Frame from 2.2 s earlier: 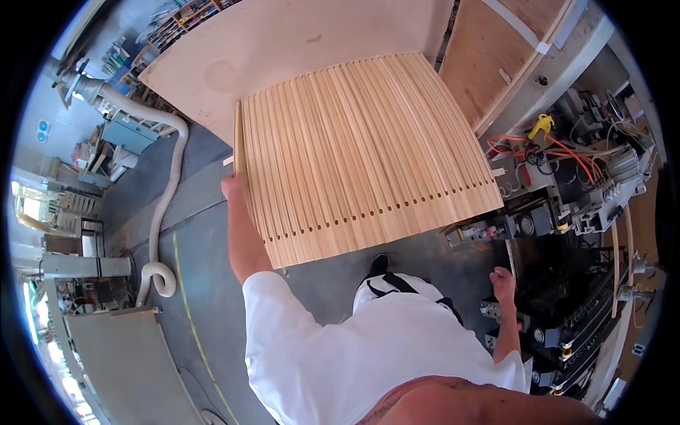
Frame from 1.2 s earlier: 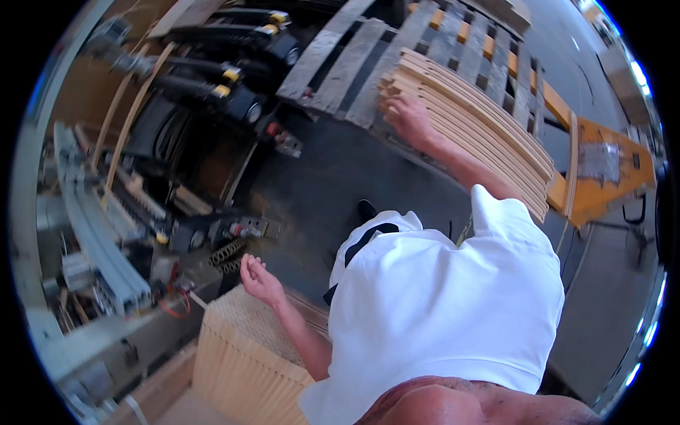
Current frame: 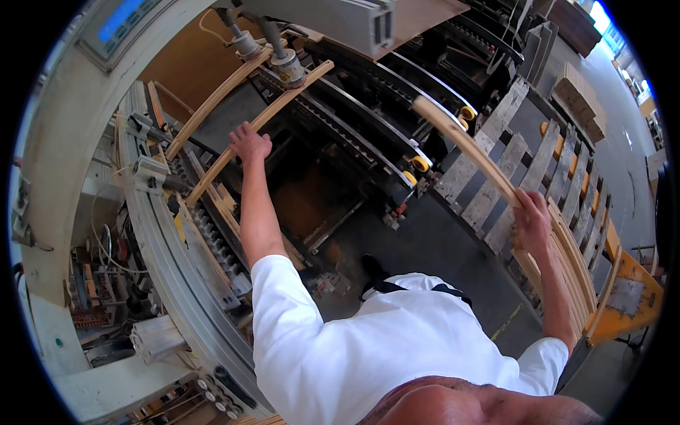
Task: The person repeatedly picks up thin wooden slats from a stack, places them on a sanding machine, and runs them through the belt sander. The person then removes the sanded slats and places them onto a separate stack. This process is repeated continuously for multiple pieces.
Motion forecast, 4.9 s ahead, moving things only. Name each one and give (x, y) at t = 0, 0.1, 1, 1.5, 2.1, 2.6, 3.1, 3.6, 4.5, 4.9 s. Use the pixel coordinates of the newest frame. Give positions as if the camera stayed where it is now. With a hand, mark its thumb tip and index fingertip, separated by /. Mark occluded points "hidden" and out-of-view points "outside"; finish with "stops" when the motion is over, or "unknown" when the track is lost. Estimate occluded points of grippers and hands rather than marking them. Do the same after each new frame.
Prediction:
curved wooden slat: (253, 126) (258, 134) (347, 287) (352, 340) outside outside outside outside hidden hidden
curved wooden slat: (510, 193) (469, 163) (255, 127) (253, 128) (246, 153) (264, 161) stops
left hand: (267, 135)/(248, 124) (277, 136)/(264, 128) (368, 281)/(361, 267) (364, 343)/(349, 339) outside outside outside outside (402, 405)/(403, 405) (405, 324)/(399, 319)
right hand: (521, 211)/(519, 192) (484, 176)/(475, 158) (257, 127)/(255, 122) (253, 129)/(249, 124) (230, 163)/(230, 144) (335, 331)/(324, 322) (387, 312)/(375, 301) (397, 311)/(389, 302) (496, 290)/(495, 282) (572, 266)/(578, 260)

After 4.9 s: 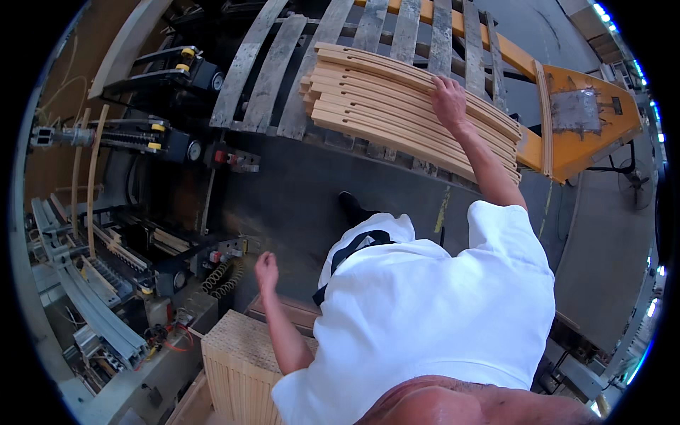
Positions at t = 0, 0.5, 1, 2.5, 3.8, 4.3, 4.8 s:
curved wooden slat: (91, 178) (91, 178) (91, 178) (172, 306) (218, 384) (218, 377) hidden
curved wooden slat: (430, 79) (434, 84) (359, 67) (98, 179) (90, 183) stops
left hand: (273, 254)/(270, 251) (256, 235)/(254, 234) (114, 189)/(107, 191) (216, 307)/(216, 311) (221, 385)/(229, 382) (222, 383)/(224, 383) (210, 280)/(208, 275)
right hand: (430, 93)/(433, 81) (437, 90)/(437, 82) (369, 82)/(360, 65) (98, 183)/(96, 184) (168, 213)/(166, 213) (210, 220)/(208, 217) (293, 95)/(288, 84)

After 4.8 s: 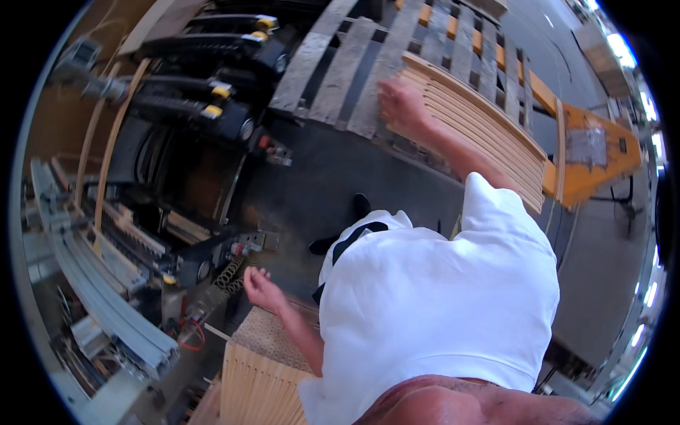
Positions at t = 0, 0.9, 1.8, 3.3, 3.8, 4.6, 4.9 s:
curved wooden slat: (110, 140) (110, 140) (184, 193) (285, 394) (230, 370) (227, 374) hidden
curved wooden slat: hidden (394, 61) (131, 126) (113, 137) stops
left hand: (252, 272)/(248, 267) (148, 154)/(139, 151) (206, 172)/(197, 168) (279, 392)/(284, 391) (226, 375)/(237, 375) (226, 382)/(233, 386) (228, 389)/(226, 390)
right hand: (386, 96)/(384, 84) (414, 70)/(406, 53) (135, 129)/(127, 132) (125, 194)/(121, 192) (259, 255)/(251, 252) (250, 323)/(248, 323) (254, 300)/(245, 301)

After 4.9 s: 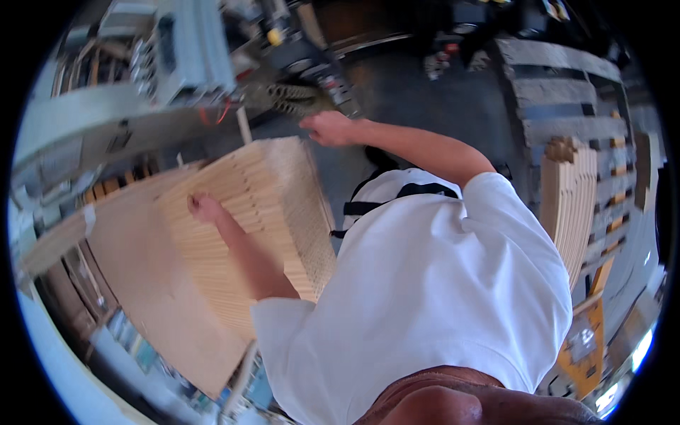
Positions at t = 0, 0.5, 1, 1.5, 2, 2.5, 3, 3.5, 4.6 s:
curved wooden slat: outside outside outside outside outside (373, 46) (342, 169) (314, 253) (219, 184)
curved wooden slat: hidden hidden (548, 239) (582, 174) outside outside outside outside outside
left hand: (196, 193)/(192, 192) (423, 104)/(419, 98) (468, 59)/(467, 55) outside outside (389, 56)/(373, 44) (354, 172)/(342, 173) (337, 259)/(334, 259) (200, 194)/(201, 195)
right hand: (317, 137)/(306, 130) (566, 202)/(574, 199) (545, 248)/(552, 248) (579, 186)/(591, 175) outside outside outside outside (308, 155)/(304, 151)

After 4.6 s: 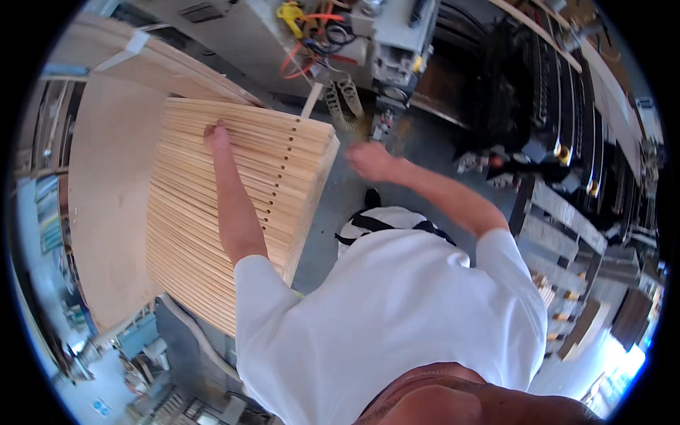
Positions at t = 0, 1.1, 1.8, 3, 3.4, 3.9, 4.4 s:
curved wooden slat: (540, 30) (540, 30) (540, 30) (515, 125) (432, 163) (355, 244) (235, 185)
curved wooden slat: hidden (483, 344) (526, 322) (518, 26) (509, 15) (510, 14) (517, 14)
left hand: (220, 119)/(219, 121) (488, 207)/(489, 202) (516, 54)/(516, 42) (492, 152)/(495, 140) (418, 177)/(410, 162) (354, 251)/(345, 247) (222, 171)/(223, 180)
right hand: (355, 166)/(354, 160) (481, 349)/(489, 349) (520, 333)/(532, 328) (511, 20)/(508, 15) (507, 13)/(509, 14) (508, 12)/(512, 9) (441, 99)/(438, 92)

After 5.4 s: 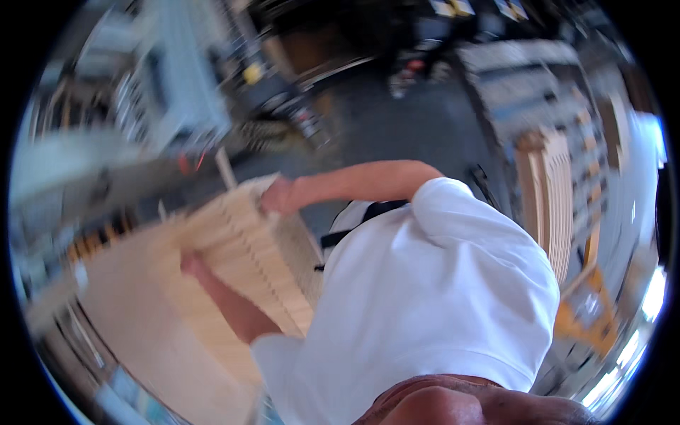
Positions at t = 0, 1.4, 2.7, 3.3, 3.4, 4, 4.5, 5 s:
curved wooden slat: outside outside (364, 63) (329, 158) (332, 166) (325, 246) (245, 274) (219, 231)
curved wooden slat: hidden (543, 194) outside outside outside outside outside outside
left hand: (189, 246)/(185, 247) outside (382, 70)/(365, 66) (340, 160)/(329, 163) (343, 169)/(334, 173) (345, 265)/(345, 266) (233, 268)/(239, 273) (197, 232)/(205, 242)
right hand: (276, 211)/(270, 213) (540, 214)/(549, 202) outside outside outside outside (300, 53)/(291, 50) (318, 203)/(310, 195)

